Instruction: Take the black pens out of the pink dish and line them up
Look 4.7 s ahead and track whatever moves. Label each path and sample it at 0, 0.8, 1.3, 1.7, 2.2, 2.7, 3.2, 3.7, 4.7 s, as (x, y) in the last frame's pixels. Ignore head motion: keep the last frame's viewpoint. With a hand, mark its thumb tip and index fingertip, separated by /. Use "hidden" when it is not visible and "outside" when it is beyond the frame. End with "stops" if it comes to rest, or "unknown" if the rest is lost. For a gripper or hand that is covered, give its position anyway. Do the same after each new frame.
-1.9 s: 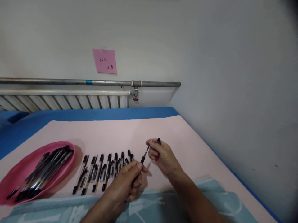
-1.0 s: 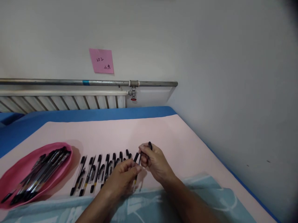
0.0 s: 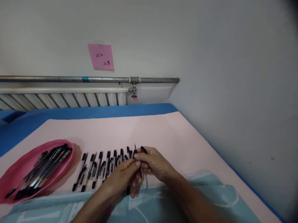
clear pen barrel with black ends: (132, 170) (137, 167) (134, 167) stops
thin black ink refill: (139, 166) (141, 162) (136, 160) (138, 160) (140, 162) (136, 163) stops
black and clear pen cap: (144, 150) (143, 149) (141, 150) (139, 161) (141, 157) (143, 158) (143, 153) stops
left hand: (142, 160)/(141, 171) (121, 147)/(122, 152) (121, 148)/(123, 152) (121, 150)/(123, 153) (121, 150)/(123, 154) (122, 151)/(123, 155) stops
right hand: (134, 155)/(139, 156) (137, 152)/(141, 156) (137, 153)/(139, 157) (135, 163)/(138, 165) (136, 158)/(138, 161) (142, 160)/(139, 162) (140, 155)/(139, 157) (144, 155)/(141, 156) (142, 155)/(138, 154)

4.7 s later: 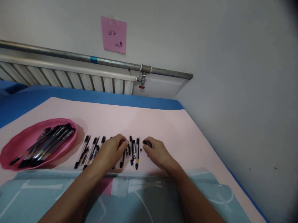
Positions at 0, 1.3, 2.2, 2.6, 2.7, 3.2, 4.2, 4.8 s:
black and clear pen cap: (148, 143) (143, 149) stops
clear pen barrel with black ends: hidden hidden hidden (119, 151) (128, 158) (138, 155) stops
black and clear pen cap: hidden hidden hidden (128, 133) (138, 139) (146, 141) (157, 143) (157, 143)
left hand: (127, 141)/(127, 143) (121, 137)/(122, 140) (48, 133)/(51, 131) (124, 137)/(127, 134) (136, 143)/(137, 141) (145, 148)/(143, 146) (143, 152)/(141, 156) (143, 149)/(140, 157)
right hand: (145, 146)/(142, 144) (149, 148)/(144, 148) (148, 143)/(146, 145) (142, 139)/(137, 142) (142, 138)/(134, 142) (147, 136)/(141, 141) (143, 139)/(146, 143) (143, 139)/(143, 141)

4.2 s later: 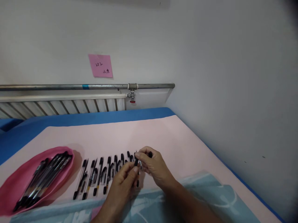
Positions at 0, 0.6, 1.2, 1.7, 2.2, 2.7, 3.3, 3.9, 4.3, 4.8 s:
clear pen barrel with black ends: (134, 172) (132, 171) (131, 171) (131, 173) (134, 171) (130, 171) (128, 184) (148, 163) (145, 163) (146, 167)
thin black ink refill: hidden hidden hidden hidden (141, 154) (137, 156) (161, 139) (160, 150) (151, 159) (148, 162)
black and clear pen cap: (150, 155) (149, 154) (148, 155) (150, 154) (158, 147) (153, 152) (183, 137) (170, 137) (155, 143) (151, 145)
left hand: (139, 166)/(138, 170) (137, 163)/(137, 172) (137, 163)/(135, 172) (135, 163)/(135, 171) (132, 165)/(139, 174) (131, 163)/(137, 171) (136, 166)/(141, 174) (150, 152)/(148, 157) (146, 151)/(141, 153) (146, 173)/(145, 178)
right hand: (136, 153)/(140, 156) (136, 154)/(136, 155) (135, 154)/(138, 155) (135, 153)/(137, 155) (145, 145)/(143, 146) (139, 149)/(141, 150) (169, 132)/(172, 133) (163, 138)/(164, 138) (152, 146)/(152, 146) (150, 148)/(149, 148)

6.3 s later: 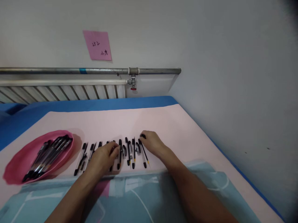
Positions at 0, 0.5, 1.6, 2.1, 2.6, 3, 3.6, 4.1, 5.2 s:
black and clear pen cap: (143, 136) (144, 149) (144, 146) (146, 150) stops
left hand: (118, 147)/(119, 149) (116, 146)/(117, 148) (115, 147)/(116, 149) (114, 147)/(115, 149) (122, 137)/(127, 135) (126, 138)/(130, 138) (125, 139)/(129, 138) (123, 138)/(127, 137) (127, 141)/(135, 140)
right hand: (142, 137)/(140, 139) (142, 149)/(141, 153) (145, 142)/(146, 145) (150, 145)/(147, 147) (151, 141)/(148, 142) stops

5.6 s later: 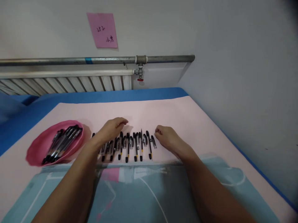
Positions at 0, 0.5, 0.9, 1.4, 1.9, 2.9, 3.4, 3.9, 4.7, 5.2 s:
left hand: (123, 124)/(128, 123) (117, 130)/(122, 129) (118, 131)/(122, 132) (106, 126)/(112, 126) (103, 130)/(109, 129) (103, 131)/(109, 132) (111, 127)/(114, 127) (113, 128)/(115, 129) (113, 129)/(116, 129) (96, 121)/(99, 120)
right hand: (158, 133)/(156, 135) (157, 133)/(155, 134) (157, 133)/(155, 135) (157, 133)/(156, 135) (157, 133)/(155, 134) (157, 131)/(155, 133) (152, 132)/(147, 130) (154, 131)/(150, 130) (154, 136)/(152, 138) (157, 131)/(154, 133)

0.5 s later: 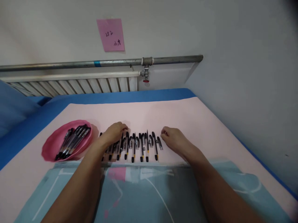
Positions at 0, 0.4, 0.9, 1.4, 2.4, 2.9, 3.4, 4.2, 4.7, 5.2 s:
left hand: (124, 130)/(128, 130) (125, 131)/(128, 133) (113, 126)/(119, 127) (111, 130)/(116, 130) (111, 131)/(115, 133) (118, 128)/(121, 127) (120, 129)/(122, 129) (120, 129)/(122, 130) (104, 121)/(107, 120) (68, 136)/(69, 138)
right hand: (163, 134)/(162, 136) (163, 134)/(162, 136) (163, 134)/(162, 136) (163, 134)/(161, 136) (164, 133)/(161, 134) (158, 134)/(153, 131) (161, 132)/(157, 132) (161, 138)/(158, 140) (163, 133)/(160, 135) (163, 133)/(161, 135)

